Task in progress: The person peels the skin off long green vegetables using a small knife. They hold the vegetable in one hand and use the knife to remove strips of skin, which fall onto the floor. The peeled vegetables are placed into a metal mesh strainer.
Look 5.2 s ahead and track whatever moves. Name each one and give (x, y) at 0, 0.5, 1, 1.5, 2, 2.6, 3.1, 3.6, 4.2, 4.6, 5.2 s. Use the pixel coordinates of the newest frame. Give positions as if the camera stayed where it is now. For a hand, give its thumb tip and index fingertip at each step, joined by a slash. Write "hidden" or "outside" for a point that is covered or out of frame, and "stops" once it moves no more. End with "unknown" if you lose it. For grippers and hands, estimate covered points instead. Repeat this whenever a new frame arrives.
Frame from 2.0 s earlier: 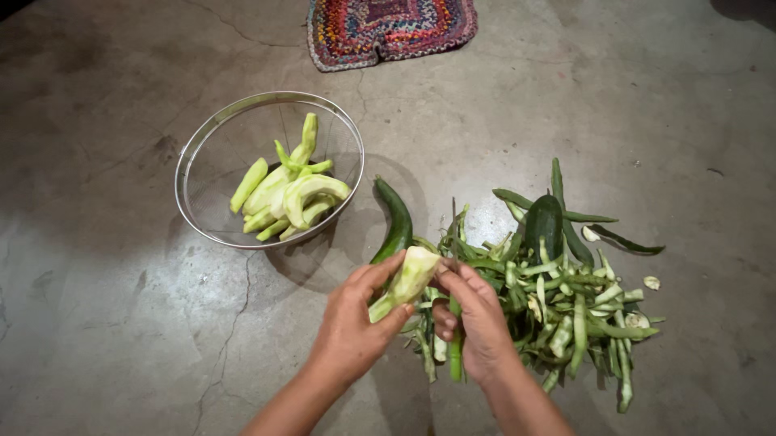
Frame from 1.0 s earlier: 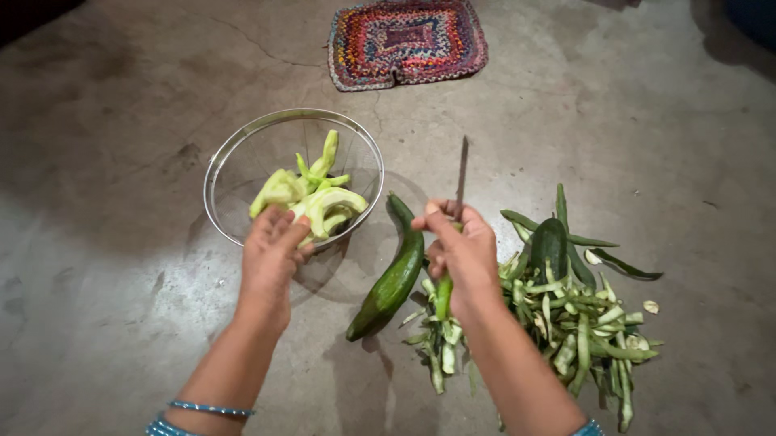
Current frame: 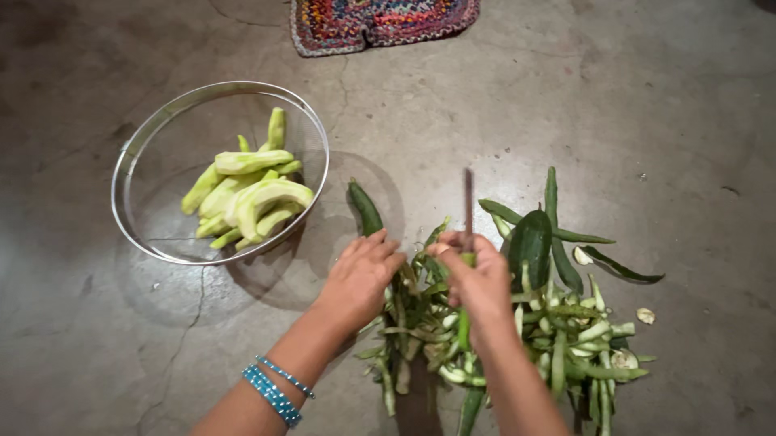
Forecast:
small green-handled knife: (468, 257) (460, 268) (468, 277) (480, 274) (476, 276) (464, 290) (468, 312) (460, 296) (483, 306) (483, 302) (522, 293)
small curved shriveled gourd: hidden (405, 268) (411, 256) (430, 275) (430, 300) (447, 285) (451, 289) (444, 290) (438, 283) (438, 283) (480, 327)
left hand: (376, 276)/(402, 253) (393, 276)/(395, 257) (403, 271)/(393, 264) (420, 287)/(430, 283) (420, 283)/(421, 262) (437, 288)/(435, 271) (449, 294)/(439, 279) (445, 294)/(432, 279) (428, 295)/(423, 269) (427, 294)/(420, 270) (468, 331)/(462, 302)
right hand: (438, 250)/(440, 242) (434, 260)/(435, 254) (434, 274)/(442, 263) (449, 276)/(456, 269) (469, 269)/(452, 280) (457, 294)/(447, 302) (462, 294)/(470, 339) (454, 297)/(455, 308) (465, 288)/(462, 311) (459, 302)/(456, 295) (512, 288)/(510, 313)

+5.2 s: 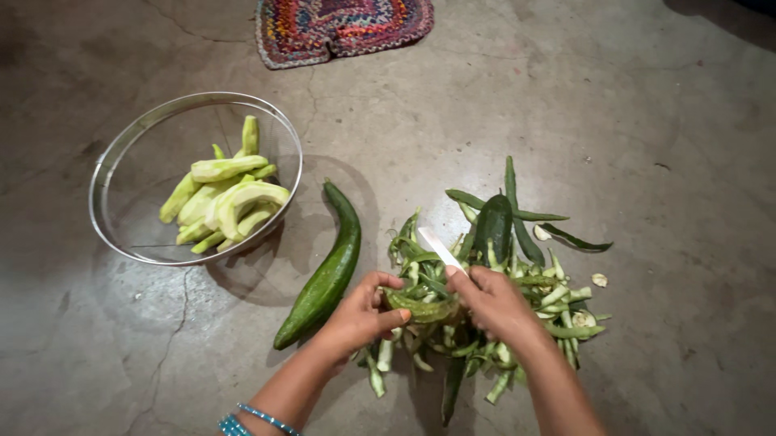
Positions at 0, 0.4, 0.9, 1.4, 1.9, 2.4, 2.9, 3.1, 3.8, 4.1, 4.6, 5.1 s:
small green-handled knife: (461, 272) (521, 242) (508, 231) (503, 224) (434, 228) (423, 250) (487, 244) (478, 259) (401, 289) (396, 287) (400, 295) (406, 296)
thick dark green gourd: (492, 231) (492, 231) (485, 224) (483, 216) (401, 223) (364, 251) (352, 246) (349, 236) (360, 235) (370, 250) (372, 254) (375, 257)
left hand: (407, 315)/(403, 286) (393, 311)/(388, 270) (390, 289)/(384, 259) (391, 281)/(386, 255) (366, 239)/(339, 218) (333, 229)/(340, 235) (300, 228)/(312, 230) (297, 227)/(311, 228) (302, 230)/(322, 232) (319, 246)/(340, 247) (321, 252)/(334, 251) (287, 242)/(326, 243)
right hand: (449, 268)/(451, 293) (498, 242)/(511, 242) (471, 237)/(506, 243) (474, 231)/(502, 230) (411, 259)/(417, 208) (400, 295)/(409, 229) (462, 245)/(492, 241) (452, 255)/(481, 248) (405, 237)/(386, 274) (394, 243)/(392, 282) (401, 244)/(400, 291) (403, 252)/(416, 304)

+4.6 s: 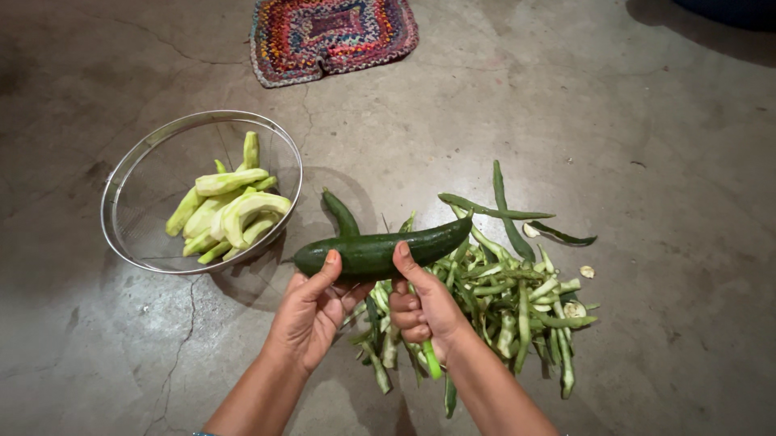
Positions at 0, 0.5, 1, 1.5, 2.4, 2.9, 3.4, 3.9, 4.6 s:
small green-handled knife: (409, 293) (414, 293) (411, 306) (423, 317) (423, 312) (430, 300) (404, 281) (415, 270) (404, 259)
thick dark green gourd: (380, 254) (382, 257) (374, 279) (390, 261) (399, 270) (374, 273) (357, 280) (357, 303) (359, 302)
left hand: (331, 254)/(342, 253) (298, 244)/(334, 246) (350, 292)/(367, 288) (383, 295)/(372, 257) (390, 304)/(392, 250) (384, 302)/(373, 245) (370, 301)/(358, 263) (362, 259)/(385, 269) (358, 253)/(380, 278)
right hand: (407, 243)/(408, 290) (410, 251)/(424, 301) (393, 282)/(415, 310) (400, 261)/(414, 304) (417, 272)/(419, 305) (435, 266)/(426, 299) (404, 266)/(397, 299) (404, 272)/(419, 292) (397, 261)/(414, 290)

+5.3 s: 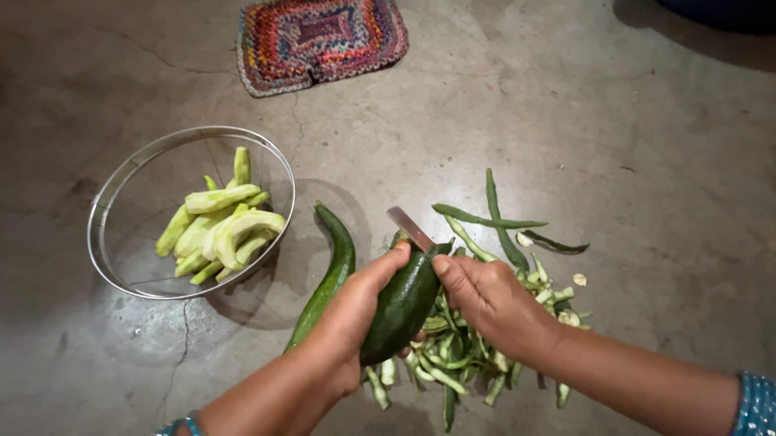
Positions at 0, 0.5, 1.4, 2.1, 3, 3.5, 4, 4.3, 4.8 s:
small green-handled knife: (439, 256) (450, 250) (447, 273) (460, 303) (461, 322) (473, 320) (469, 324) stops
thick dark green gourd: (400, 303) (418, 298) (423, 312) (437, 321) (440, 310) (439, 305) (434, 303) (430, 301) (414, 297)
left hand: (402, 250)/(423, 280) (415, 237)/(436, 265) (403, 270)/(421, 278) (415, 280)/(428, 279) (420, 274)/(437, 280) (426, 267)/(437, 275) (415, 270)/(428, 277) (409, 269)/(419, 277) (393, 272)/(392, 272)
right hand: (441, 261)/(453, 302) (457, 252)/(461, 291) (453, 275)/(455, 297) (462, 304)/(471, 326) (465, 329)/(477, 348) (467, 337)/(477, 349) (466, 338)/(473, 344) (466, 345)/(477, 344) (464, 343)/(495, 345)

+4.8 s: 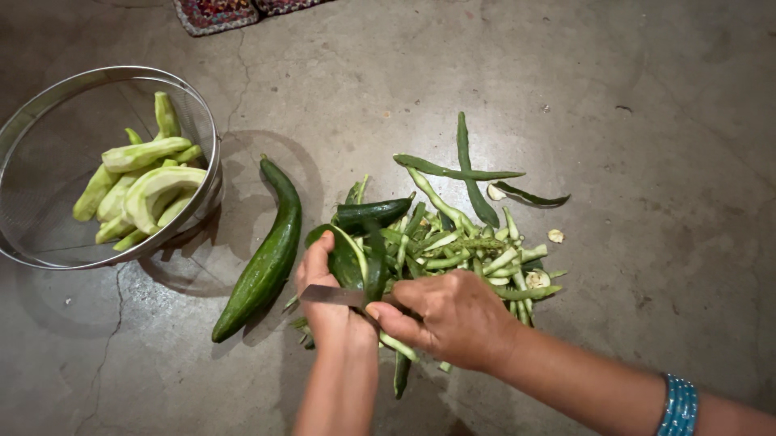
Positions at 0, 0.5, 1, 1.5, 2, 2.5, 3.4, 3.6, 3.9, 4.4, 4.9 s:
small green-handled knife: (388, 300) (393, 300) (401, 269) (408, 215) (408, 230) (405, 244) (403, 242) (401, 245) (400, 244) (398, 252) (388, 278)
thick dark green gourd: (344, 263) (345, 258) (325, 249) (340, 269) (355, 291) (353, 301) (358, 293) (359, 294) (360, 292) (363, 291) (362, 280)
left hand: (321, 236)/(323, 236) (317, 226)/(326, 229) (297, 224)/(320, 218) (314, 231)/(340, 230) (339, 250)/(368, 228) (340, 260)/(359, 243) (346, 252)/(367, 229) (347, 252)/(366, 226) (348, 249)/(366, 226) (350, 249)/(370, 227) (344, 232)/(367, 227)
right hand: (376, 315)/(418, 318) (381, 313)/(421, 318) (404, 258)/(422, 313) (404, 216)/(418, 257) (398, 239)/(429, 257) (397, 256)/(419, 265) (398, 252)/(409, 277) (395, 255)/(413, 278) (396, 254)/(411, 282) (395, 262)/(409, 283) (379, 291)/(406, 308)

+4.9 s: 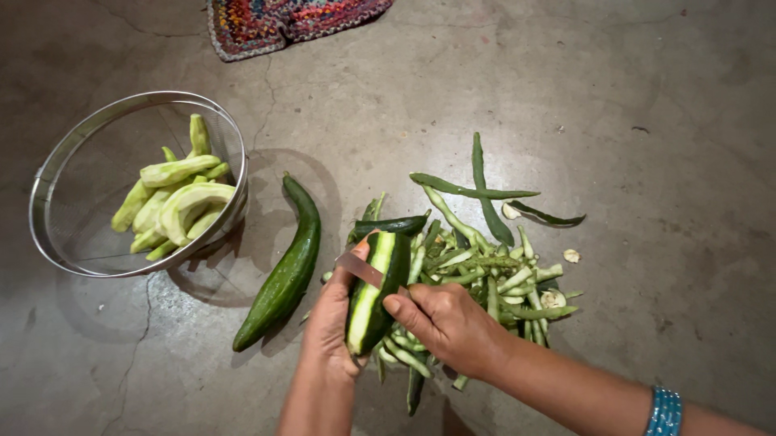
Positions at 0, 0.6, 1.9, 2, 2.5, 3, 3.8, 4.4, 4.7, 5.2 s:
small green-handled knife: (400, 291) (397, 292) (393, 298) (394, 292) (403, 290) (407, 259) (427, 245) (422, 258) (416, 260) (409, 268)
thick dark green gourd: (376, 293) (377, 286) (366, 274) (367, 271) (375, 271) (360, 277) (368, 288) (367, 308) (372, 309) (372, 314)
left hand: (359, 246)/(381, 241) (357, 244)/(379, 248) (329, 246)/(357, 248) (324, 244)/(353, 245) (332, 252)/(354, 256) (331, 248)/(344, 240) (342, 252)/(373, 244) (354, 269)/(380, 257) (359, 264)/(381, 266) (359, 271)/(375, 267)
right hand: (392, 303)/(418, 321) (394, 293)/(408, 315) (386, 316)/(408, 314) (389, 311)/(408, 311) (387, 309)/(411, 307) (415, 260)/(423, 304) (406, 252)/(421, 272) (408, 269)/(428, 285) (410, 267)/(419, 285) (405, 277)/(423, 297)

